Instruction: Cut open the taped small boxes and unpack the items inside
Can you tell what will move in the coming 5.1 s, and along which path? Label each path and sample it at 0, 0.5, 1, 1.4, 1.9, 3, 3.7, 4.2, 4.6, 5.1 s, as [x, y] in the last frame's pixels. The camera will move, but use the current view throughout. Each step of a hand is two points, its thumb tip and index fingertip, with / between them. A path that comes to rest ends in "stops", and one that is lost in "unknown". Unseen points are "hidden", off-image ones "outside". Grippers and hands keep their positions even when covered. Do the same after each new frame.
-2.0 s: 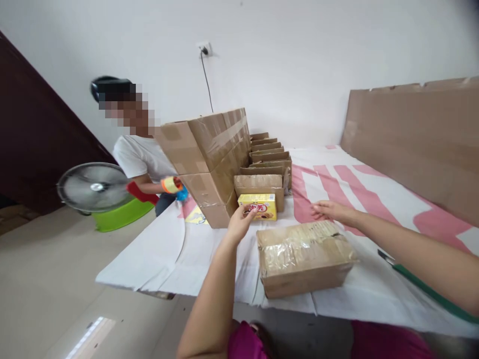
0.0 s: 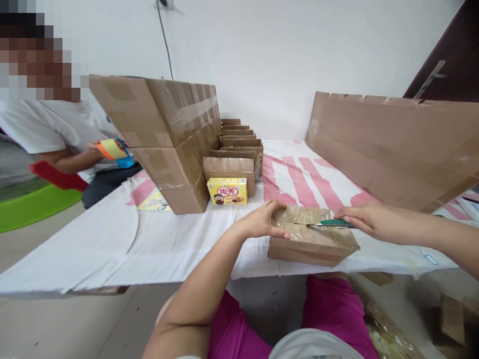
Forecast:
green utility knife: hidden hidden [377, 232] [383, 231] [373, 257] stops
left hand: [289, 239]/[288, 208] [289, 239]/[288, 209] [292, 245]/[286, 222] [293, 244]/[291, 223] [295, 232]/[294, 217] stops

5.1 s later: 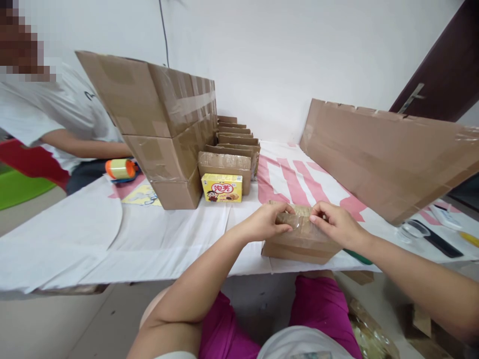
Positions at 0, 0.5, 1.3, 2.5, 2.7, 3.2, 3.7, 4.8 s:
small taped cardboard box: [302, 235] [302, 234] [315, 234] [311, 237] [311, 237] [308, 236] stops
green utility knife: [359, 257] [359, 257] [359, 257] [359, 257] [359, 257] [359, 257] [359, 257] [350, 233]
left hand: [290, 229]/[293, 217] [291, 229]/[291, 217] [303, 266]/[300, 249] [293, 244]/[287, 224] stops
right hand: [311, 216]/[314, 220] [310, 212]/[314, 216] [392, 242]/[392, 245] [348, 218]/[342, 213] [316, 219]/[308, 214] [302, 224]/[301, 221] [304, 215]/[300, 211] [346, 236]/[342, 228]

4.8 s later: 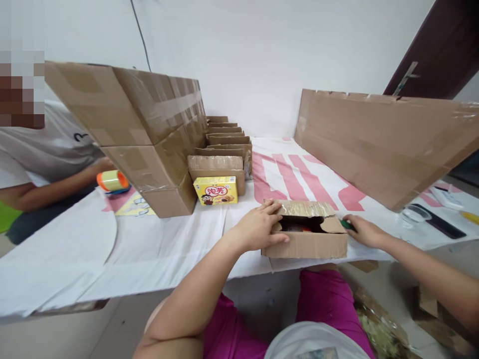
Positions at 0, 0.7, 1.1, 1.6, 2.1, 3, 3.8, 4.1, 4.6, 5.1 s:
small taped cardboard box: [305, 231] [304, 232] [304, 231] [304, 230] [303, 229] [301, 228] [299, 229] [299, 227] [300, 227] [296, 226]
green utility knife: [349, 225] [323, 212] [320, 211] [317, 210] [315, 209] [308, 208] [287, 201] [287, 194] [333, 180] [397, 247]
right hand: [346, 228]/[341, 220] [331, 213]/[317, 209] [329, 212]/[314, 207] [327, 210]/[313, 206] [323, 211]/[310, 207] [318, 206]/[307, 205] [290, 203]/[290, 203] [290, 197]/[291, 197] [329, 184]/[330, 183] [392, 251]/[393, 253]

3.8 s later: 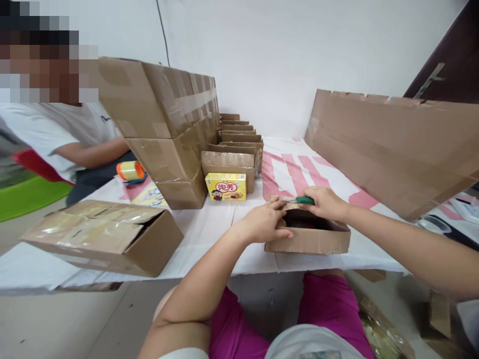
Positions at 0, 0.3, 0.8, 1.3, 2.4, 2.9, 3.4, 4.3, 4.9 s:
small taped cardboard box: [308, 230] [308, 228] [309, 228] [304, 227] [310, 228] [308, 222] [310, 228] [305, 224] [234, 196]
green utility knife: [304, 200] [304, 193] [350, 183] [413, 258] [404, 271] [372, 250] stops
red snack bag: hidden hidden hidden hidden hidden [308, 224] [302, 227] [309, 238] [314, 244]
left hand: [293, 236]/[287, 215] [293, 235]/[289, 212] [292, 236]/[287, 219] [295, 233]/[288, 219] [295, 237]/[290, 216] [285, 213]/[277, 187] [281, 213]/[278, 190] [263, 198]/[270, 197] [212, 187]/[205, 178]
right hand: [300, 204]/[300, 203] [301, 198]/[301, 197] [341, 187]/[341, 187] [404, 262]/[405, 264] [395, 270]/[391, 259] [359, 228]/[359, 223] [311, 230]/[306, 232] unknown

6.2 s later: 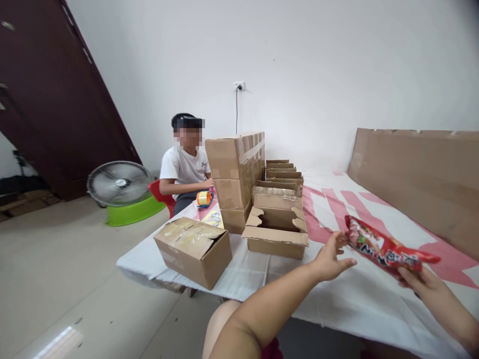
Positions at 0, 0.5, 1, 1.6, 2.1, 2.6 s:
red snack bag: [385, 249] [357, 221] [354, 243] [328, 278] [285, 251] [285, 249]
left hand: [358, 264]/[344, 231] [344, 254]/[328, 224] [337, 245]/[332, 238] [319, 294]/[304, 285] [303, 304]/[288, 284] [291, 262]/[282, 257]
right hand: [396, 266]/[393, 264] [371, 231]/[368, 232] [377, 245]/[369, 246] [355, 285]/[345, 280] [307, 266]/[308, 251] [309, 272]/[306, 263]

